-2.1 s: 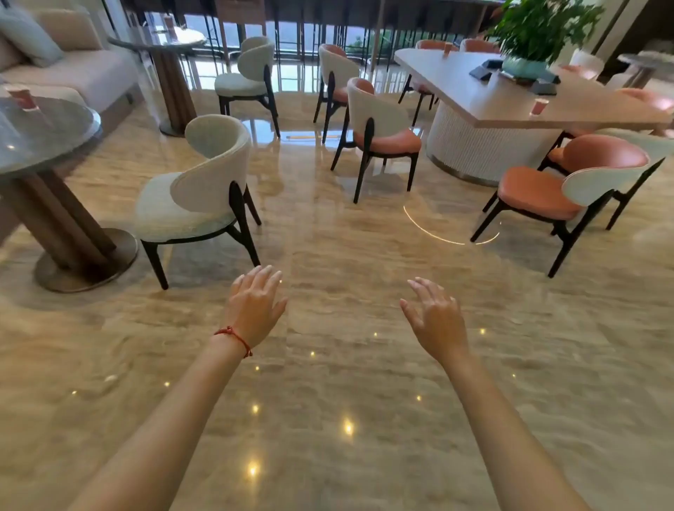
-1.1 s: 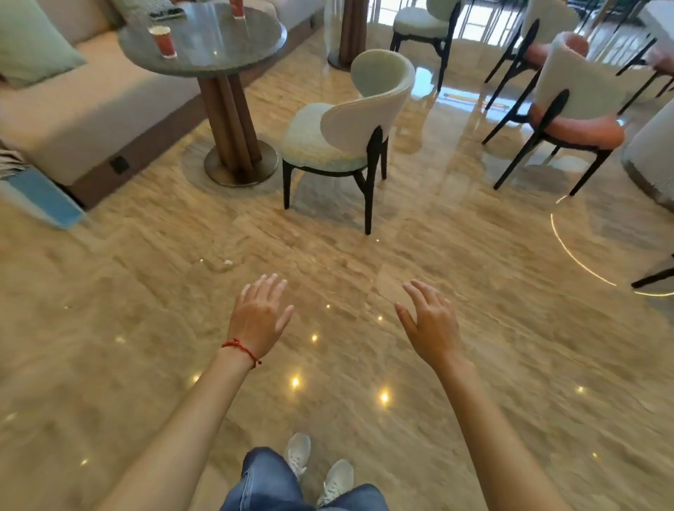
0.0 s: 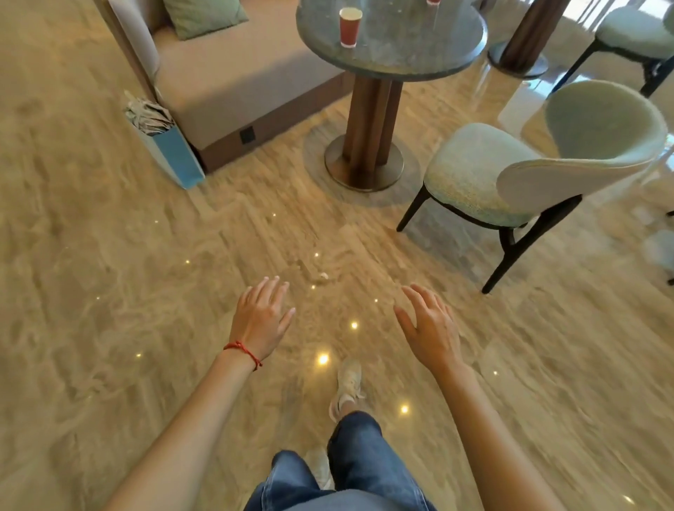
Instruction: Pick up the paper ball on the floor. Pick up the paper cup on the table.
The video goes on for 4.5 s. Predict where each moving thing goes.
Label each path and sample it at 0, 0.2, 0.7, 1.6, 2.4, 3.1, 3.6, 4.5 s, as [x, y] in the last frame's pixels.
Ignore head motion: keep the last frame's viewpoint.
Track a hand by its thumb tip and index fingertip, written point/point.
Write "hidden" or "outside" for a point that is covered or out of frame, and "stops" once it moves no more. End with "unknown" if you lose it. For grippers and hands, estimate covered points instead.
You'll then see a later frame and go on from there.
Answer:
small white paper ball: [323, 276] [323, 276] [323, 276] [323, 276] [322, 275] [320, 241] [321, 176] [334, 91]
left hand: [287, 315]/[280, 289] [296, 268]/[288, 246] [315, 215]/[309, 201] [324, 267]/[323, 259] [323, 274]/[322, 273] [321, 241]/[321, 239] [324, 176]/[324, 173] [337, 92]/[337, 89]
right hand: [397, 309]/[404, 291] [393, 263]/[399, 249] [377, 221]/[383, 211] [354, 272]/[358, 266] [355, 276]/[358, 271] [358, 244]/[363, 239] [373, 191]/[380, 181] [387, 98]/[393, 89]

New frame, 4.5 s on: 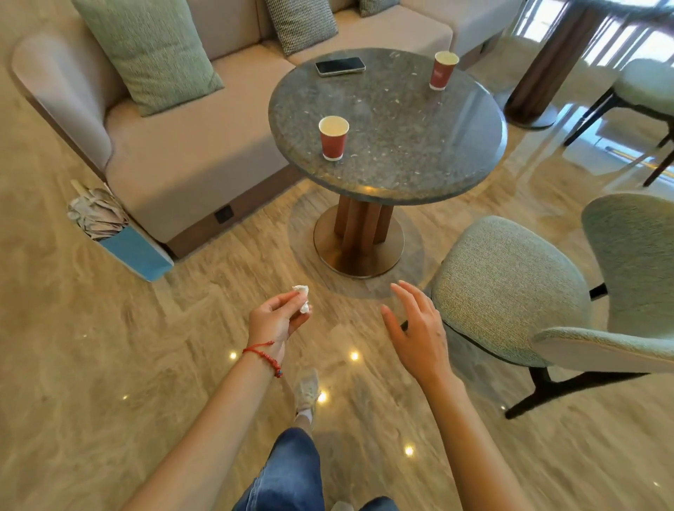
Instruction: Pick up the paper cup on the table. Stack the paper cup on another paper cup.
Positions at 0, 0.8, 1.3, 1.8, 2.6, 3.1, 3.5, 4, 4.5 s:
small white paper ball: [302, 298] [287, 73] [291, 55] [281, 53] [353, 75] [471, 204] [594, 367] outside outside
red paper cup: [334, 138] [334, 138] [334, 138] [334, 145] [392, 172] [466, 319] [535, 488] outside outside
left hand: [306, 293]/[306, 292] [293, 144]/[292, 142] [290, 131]/[289, 131] [284, 129]/[283, 128] [355, 147]/[356, 148] [447, 255]/[449, 254] [533, 378]/[535, 378] outside outside
right hand: [383, 307]/[392, 285] [350, 148]/[363, 137] [324, 152]/[350, 138] [317, 151]/[343, 134] [371, 170]/[402, 165] [438, 303]/[472, 323] [509, 447]/[540, 500] outside outside

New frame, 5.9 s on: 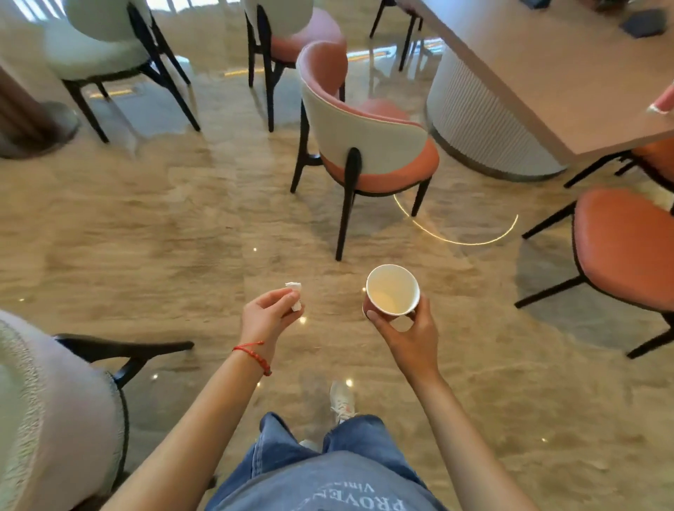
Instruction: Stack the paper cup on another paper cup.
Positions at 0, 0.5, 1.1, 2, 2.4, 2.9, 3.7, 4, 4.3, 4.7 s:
small white paper ball: [295, 295] [238, 252] [148, 146] [68, 78] outside outside outside outside outside outside
red paper cup: [392, 293] [316, 214] [218, 118] [111, 38] [8, 38] outside outside outside outside outside
left hand: [297, 295]/[298, 293] [239, 251]/[238, 249] [150, 144]/[148, 142] [68, 76]/[65, 74] outside outside outside outside outside outside
right hand: [368, 317]/[398, 293] [304, 240]/[320, 206] [210, 141]/[219, 112] [112, 57]/[109, 32] [18, 61]/[3, 31] outside outside outside outside outside

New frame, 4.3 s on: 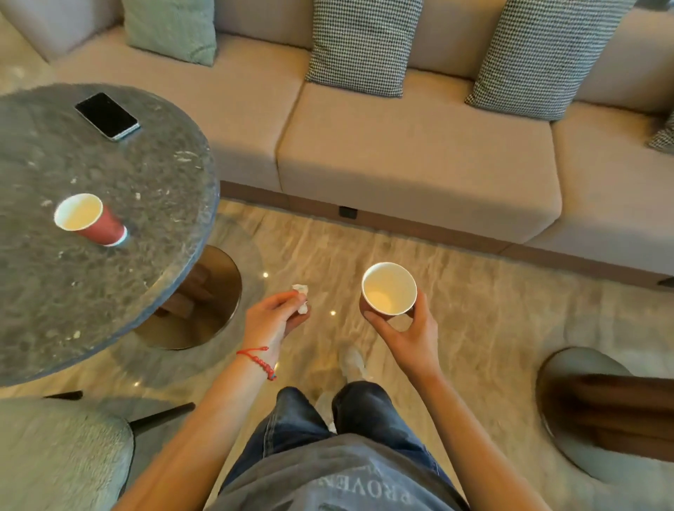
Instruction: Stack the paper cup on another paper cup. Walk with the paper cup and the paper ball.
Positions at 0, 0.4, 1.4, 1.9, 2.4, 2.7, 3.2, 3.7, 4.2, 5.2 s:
small white paper ball: [301, 297] [242, 258] [65, 251] [36, 252] [37, 259] [38, 268] [25, 294] [30, 350] [184, 417] [577, 417]
red paper cup: [389, 291] [298, 216] [98, 177] [46, 179] [65, 205] [83, 213] [55, 225] [24, 271] [86, 376] [541, 475]
red paper cup: [92, 220] [92, 220] [92, 220] [92, 220] [92, 220] [100, 223] [74, 237] [57, 273] [118, 358] [512, 443]
left hand: [303, 295]/[304, 294] [242, 255]/[245, 253] [63, 249]/[63, 246] [35, 250]/[35, 247] [37, 258]/[36, 254] [38, 266]/[36, 264] [24, 292]/[24, 291] [29, 349]/[26, 346] [179, 420]/[177, 418] [578, 419]/[581, 422]
right hand: [364, 313]/[396, 282] [289, 245]/[300, 201] [107, 210]/[92, 165] [58, 210]/[40, 166] [83, 232]/[55, 189] [90, 241]/[71, 197] [66, 250]/[49, 212] [58, 285]/[14, 267] [134, 362]/[72, 384] [527, 425]/[542, 488]

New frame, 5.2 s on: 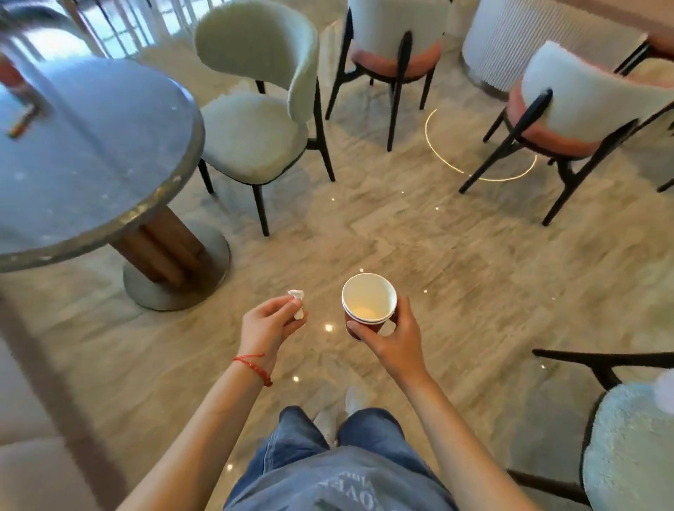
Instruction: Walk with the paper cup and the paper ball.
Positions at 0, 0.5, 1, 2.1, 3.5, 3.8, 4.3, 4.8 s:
small white paper ball: [297, 302] [220, 239] [177, 192] [338, 96] outside outside outside outside
red paper cup: [369, 298] [270, 208] [225, 162] [379, 91] outside outside outside outside
red paper cup: [365, 321] [276, 224] [229, 173] [371, 96] outside outside outside outside
left hand: [298, 301]/[298, 299] [220, 238]/[219, 234] [177, 192]/[177, 189] [338, 95]/[339, 96] outside outside outside outside
right hand: [347, 325]/[375, 293] [263, 238]/[271, 199] [219, 188]/[225, 152] [361, 99]/[384, 90] outside outside outside outside

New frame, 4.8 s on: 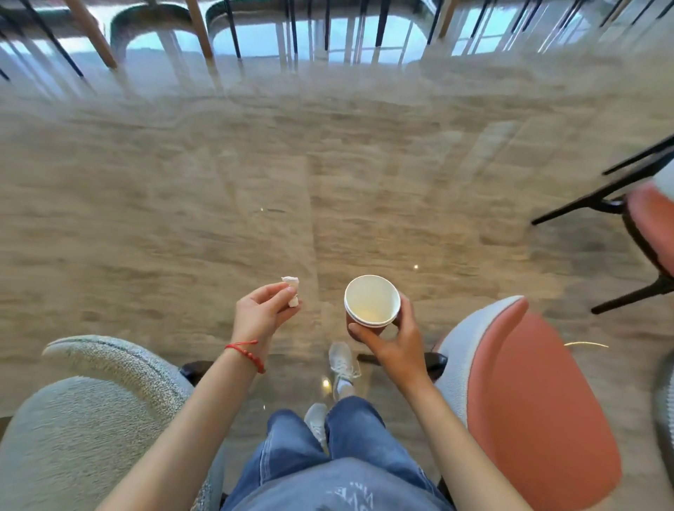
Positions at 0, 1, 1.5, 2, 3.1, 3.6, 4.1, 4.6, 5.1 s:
small white paper ball: [291, 290] [222, 103] [159, 64] [87, 76] outside outside outside outside outside
red paper cup: [372, 300] [279, 87] [200, 32] [100, 22] outside outside outside outside outside
red paper cup: [369, 323] [282, 102] [208, 46] [118, 31] outside outside outside outside outside
left hand: [294, 289]/[296, 287] [223, 103]/[222, 100] [160, 64]/[158, 60] [85, 74]/[82, 71] outside outside outside outside outside
right hand: [350, 327]/[379, 293] [270, 109]/[282, 79] [200, 57]/[199, 24] [117, 45]/[92, 13] outside outside outside outside outside

